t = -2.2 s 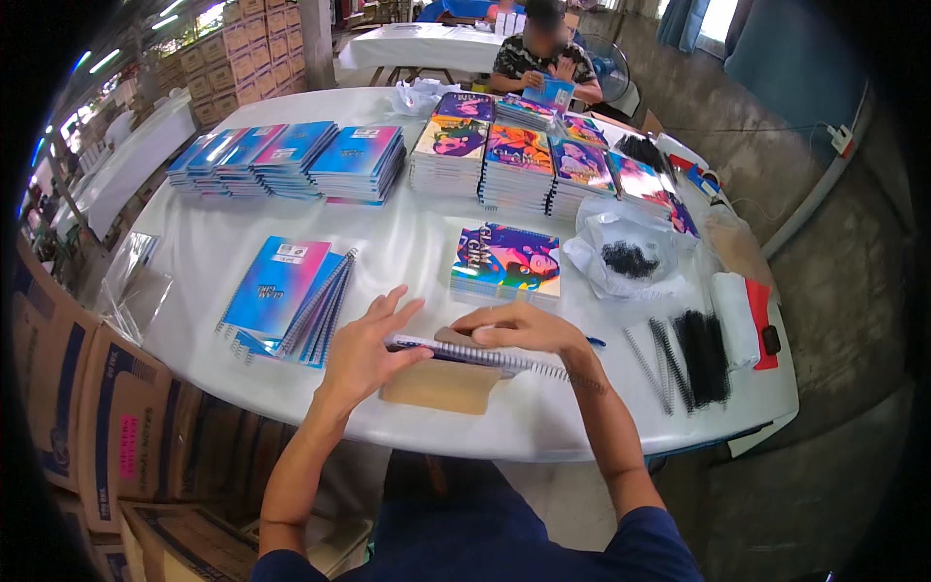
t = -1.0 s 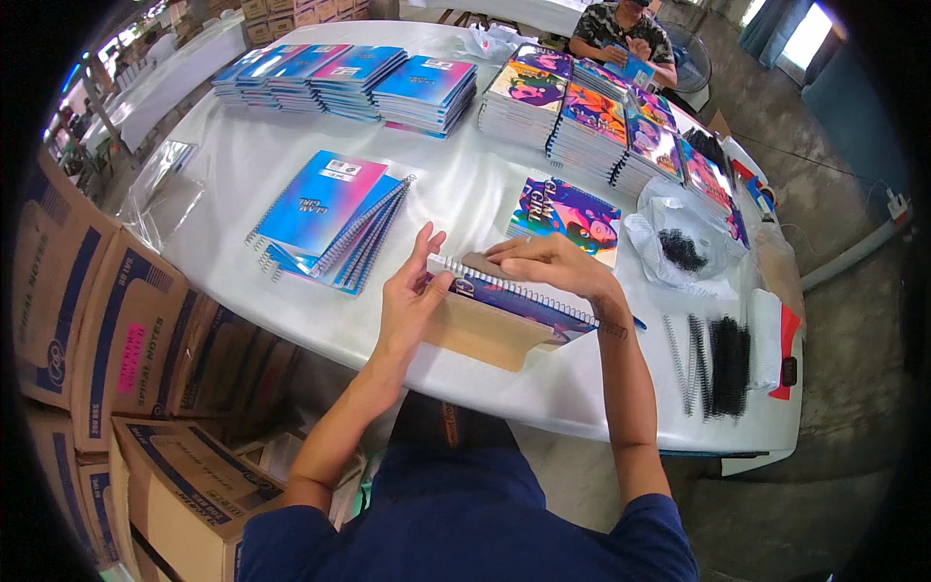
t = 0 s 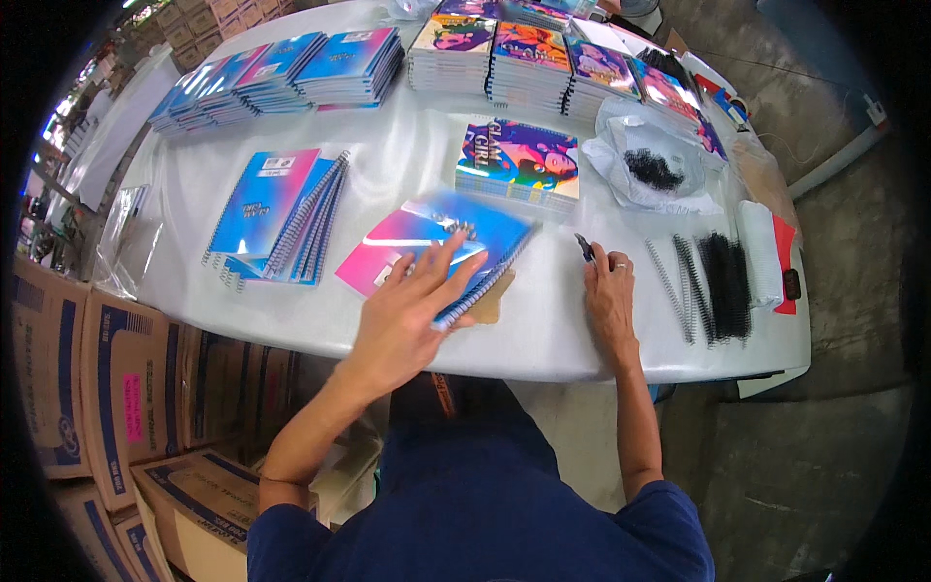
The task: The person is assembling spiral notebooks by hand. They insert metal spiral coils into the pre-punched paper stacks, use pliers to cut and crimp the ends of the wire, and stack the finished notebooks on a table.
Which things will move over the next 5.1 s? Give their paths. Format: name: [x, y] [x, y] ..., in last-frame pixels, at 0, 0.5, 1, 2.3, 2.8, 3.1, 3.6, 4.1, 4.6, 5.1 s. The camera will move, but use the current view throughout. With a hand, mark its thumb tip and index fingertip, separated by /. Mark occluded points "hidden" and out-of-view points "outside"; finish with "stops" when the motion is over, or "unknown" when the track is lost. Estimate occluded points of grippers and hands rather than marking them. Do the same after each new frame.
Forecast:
Glam Girl notebook with blue-pink back: [433, 255] [428, 235] [279, 137] [259, 208] stops
Glam Girl notebook with blue-pink back: [519, 154] [519, 154] [519, 154] [479, 242] [465, 252] [465, 252] [456, 254] [451, 252] [453, 259] [447, 259]
blue-handled pliers: [589, 255] [503, 334] [594, 245] [619, 256] stops
brown rubber pad: [474, 219] [481, 220] [481, 220] [481, 220] [481, 220] [481, 220] [481, 220] [481, 220] [484, 224] [492, 224]
black spiral coil: [489, 279] [490, 252] [276, 133] [292, 211] stops
black spiral coil: hidden hidden hidden hidden hidden [658, 266] [594, 252] [596, 260] [584, 270] [579, 283]
left hand: [467, 315]/[476, 256] [466, 293]/[485, 243] [253, 173]/[255, 122] [394, 235]/[408, 191] [323, 242]/[300, 194] [419, 248]/[368, 169] [548, 259]/[549, 208] [542, 266]/[546, 214] [565, 283]/[564, 226] [551, 294]/[566, 227]
right hand: [582, 275]/[588, 249] [503, 354]/[493, 323] [596, 249]/[598, 232] [526, 286]/[528, 269] [646, 237]/[654, 230] [646, 240]/[650, 238] [567, 252]/[565, 242] [564, 262]/[563, 254] [521, 235]/[504, 214] [505, 241]/[484, 224]

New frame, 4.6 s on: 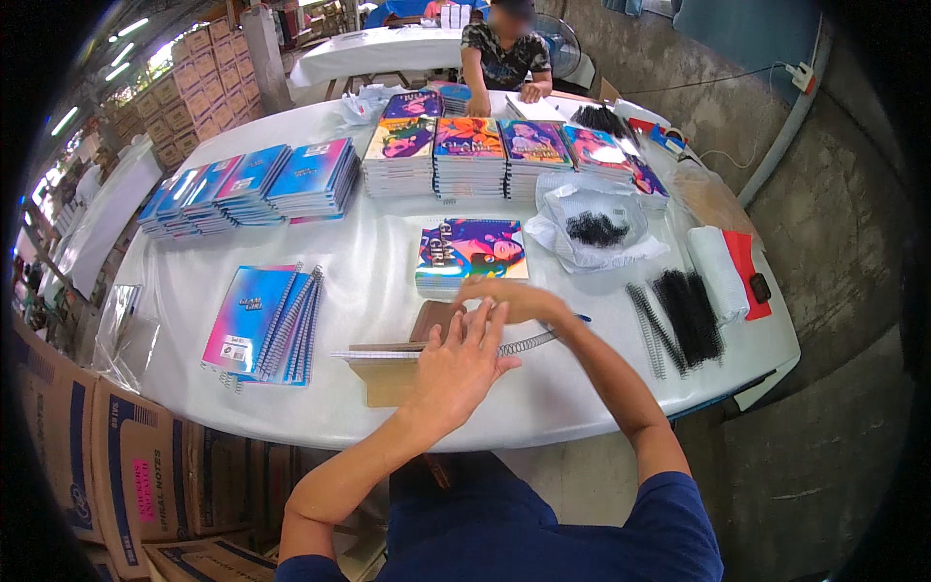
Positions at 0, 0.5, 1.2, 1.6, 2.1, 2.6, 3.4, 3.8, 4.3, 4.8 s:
brown rubber pad: [439, 319] [447, 317] [490, 317] [473, 311] [467, 310] [483, 332] stops
black spiral coil: [535, 340] [534, 353] [517, 337] [510, 324] [507, 327] [518, 334] stops
left hand: [512, 357]/[501, 309] [504, 369]/[504, 309] [463, 352]/[445, 281] [463, 349]/[441, 279] [460, 349]/[437, 288] [447, 352]/[451, 322] [449, 346]/[451, 314] stops
right hand: [473, 322]/[455, 307] [460, 331]/[440, 318] [538, 314]/[501, 309] [499, 314]/[483, 314] [480, 313]/[473, 308] [473, 343]/[474, 333] [495, 343]/[504, 332] [497, 343]/[501, 329] [495, 334]/[497, 324] [498, 343]/[504, 335]

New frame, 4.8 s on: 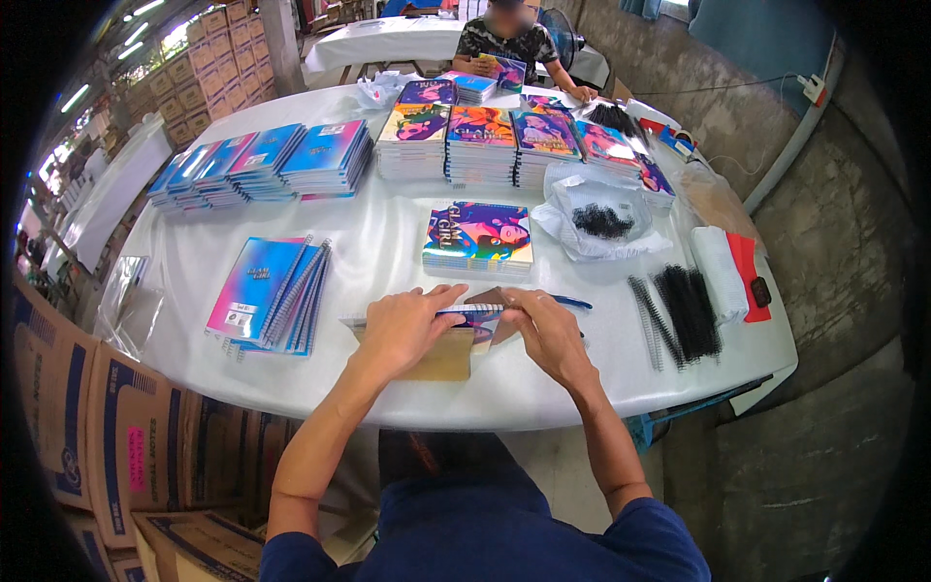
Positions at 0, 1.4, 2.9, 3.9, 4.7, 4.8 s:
brown rubber pad: [493, 310] [493, 310] [499, 290] [469, 286] [426, 297] [437, 276]
black spiral coil: [527, 313] [538, 323] [523, 314] [501, 310] [469, 314] [459, 302]
left hand: [460, 319]/[464, 287] [455, 325]/[461, 287] [471, 329]/[459, 250] [445, 329]/[430, 251] [407, 327]/[385, 255] [406, 318]/[348, 246]
right hand: [507, 318]/[514, 311] [505, 326]/[512, 312] [535, 291]/[497, 282] [481, 288]/[456, 288] [436, 302]/[423, 294] [437, 286]/[421, 287]

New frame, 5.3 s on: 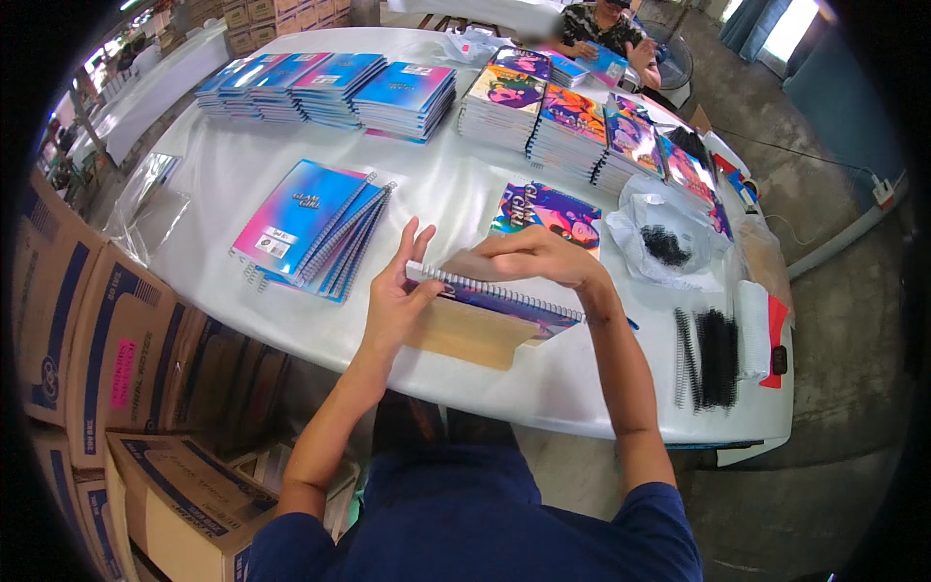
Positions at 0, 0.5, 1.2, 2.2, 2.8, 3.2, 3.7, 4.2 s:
Glam Girl notebook with blue-pink back: [492, 301] [496, 298] [467, 268] [434, 241] [388, 186] [288, 213] [299, 211] [299, 211]
Glam Girl notebook with blue-pink back: [547, 217] [547, 217] [547, 217] [547, 217] [547, 217] [547, 217] [553, 219] [533, 238]
blue-handled pliers: [630, 323] [630, 323] [604, 316] [584, 316] [610, 313] stops
brown rubber pad: [477, 266] [501, 267] [534, 293] stops
black spiral coil: [500, 292] [501, 279] [519, 291] [450, 210] [373, 144] [324, 234] [333, 225] [333, 225]
left hand: [449, 283]/[410, 219] [445, 262]/[456, 248] [500, 335]/[508, 283] [397, 238]/[422, 184] [270, 173]/[306, 118] [252, 168]/[266, 155] [335, 186]/[345, 142] [469, 208]/[470, 165]
right hand: [500, 260]/[479, 256] [512, 283]/[505, 269] [600, 331]/[610, 310] [574, 321]/[570, 305] [461, 228]/[473, 175] [362, 241]/[345, 202] [595, 242]/[604, 253] [589, 290]/[603, 288]

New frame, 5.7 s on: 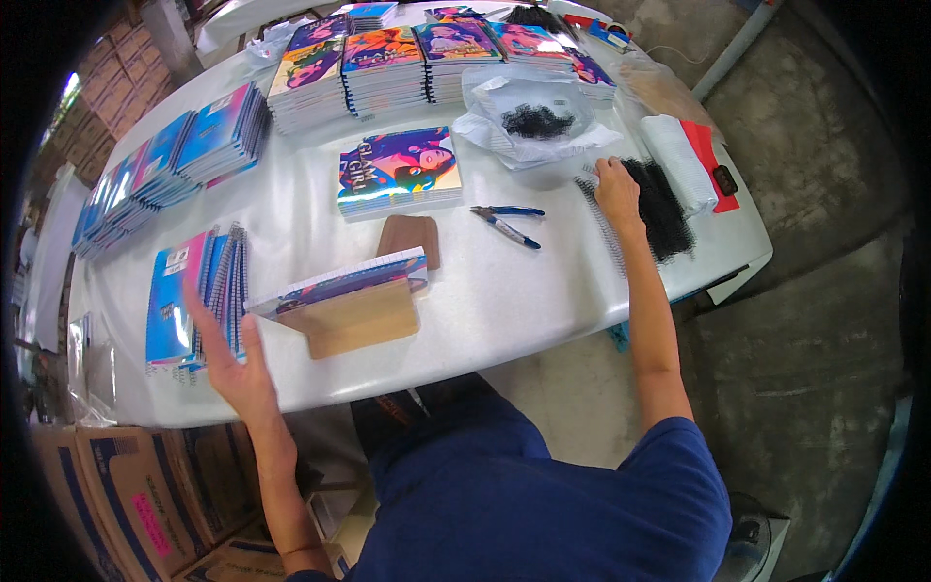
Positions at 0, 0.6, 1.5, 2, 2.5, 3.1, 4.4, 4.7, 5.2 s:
Glam Girl notebook with blue-pink back: [343, 284] [339, 284] [339, 295] [335, 291] [340, 288] [344, 283] [360, 276] [357, 275] [301, 270]
brown rubber pad: [409, 240] [409, 240] [420, 238] [412, 246] [382, 250] [352, 239] [301, 261] [321, 239] [413, 240]
black spiral coil: [618, 211] [478, 223] [472, 260] [460, 255] [454, 248] [421, 245] [367, 259] [354, 260] [341, 263]
left hand: [247, 313]/[196, 281] [413, 261]/[405, 208] [428, 289]/[410, 213] [404, 281]/[370, 200] [384, 284]/[344, 201] [349, 286]/[285, 208] [293, 296]/[217, 263] [292, 292]/[271, 252] [315, 337]/[298, 264]
right hand: [591, 174]/[594, 171] [446, 239]/[440, 229] [418, 252]/[403, 234] [451, 236]/[419, 242] [432, 233]/[392, 239] [371, 237]/[350, 238] [321, 249]/[314, 250] [341, 238]/[332, 237] [479, 239]/[476, 199]

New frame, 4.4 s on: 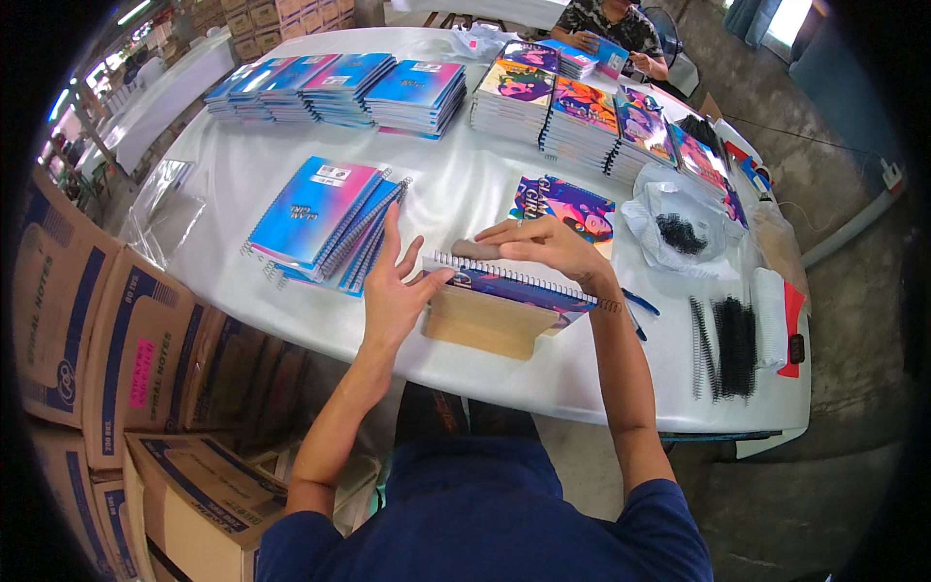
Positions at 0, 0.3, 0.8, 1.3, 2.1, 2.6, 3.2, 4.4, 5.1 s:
Glam Girl notebook with blue-pink back: [509, 290] [505, 287] [493, 260] [474, 266] [447, 250] [307, 207] stops
Glam Girl notebook: [564, 211] [564, 211] [564, 211] [564, 211] [564, 211] [564, 211] [558, 186] [521, 290] [521, 290]
blue-handled pliers: [634, 308] [634, 308] [616, 295] [534, 356] [573, 317] [624, 307] stops
brown rubber pad: [477, 250] [495, 242] [553, 282] stops
black spiral coil: [524, 279] [508, 274] [526, 274] [526, 286] [468, 238] [341, 217] stops
left hand: [451, 274]/[395, 204] [454, 270]/[444, 225] [484, 320]/[507, 256] [501, 334]/[522, 282] [442, 260]/[461, 210] [318, 272]/[327, 218] [471, 201]/[452, 152] [395, 267]/[352, 216] [503, 282]/[496, 211]
right hand: [507, 252]/[488, 247] [516, 252]/[502, 245] [598, 310]/[612, 276] [534, 372]/[540, 344] [571, 320]/[561, 305] [607, 245]/[614, 251] [606, 220]/[615, 219] [691, 314]/[700, 310] [704, 294]/[708, 292]

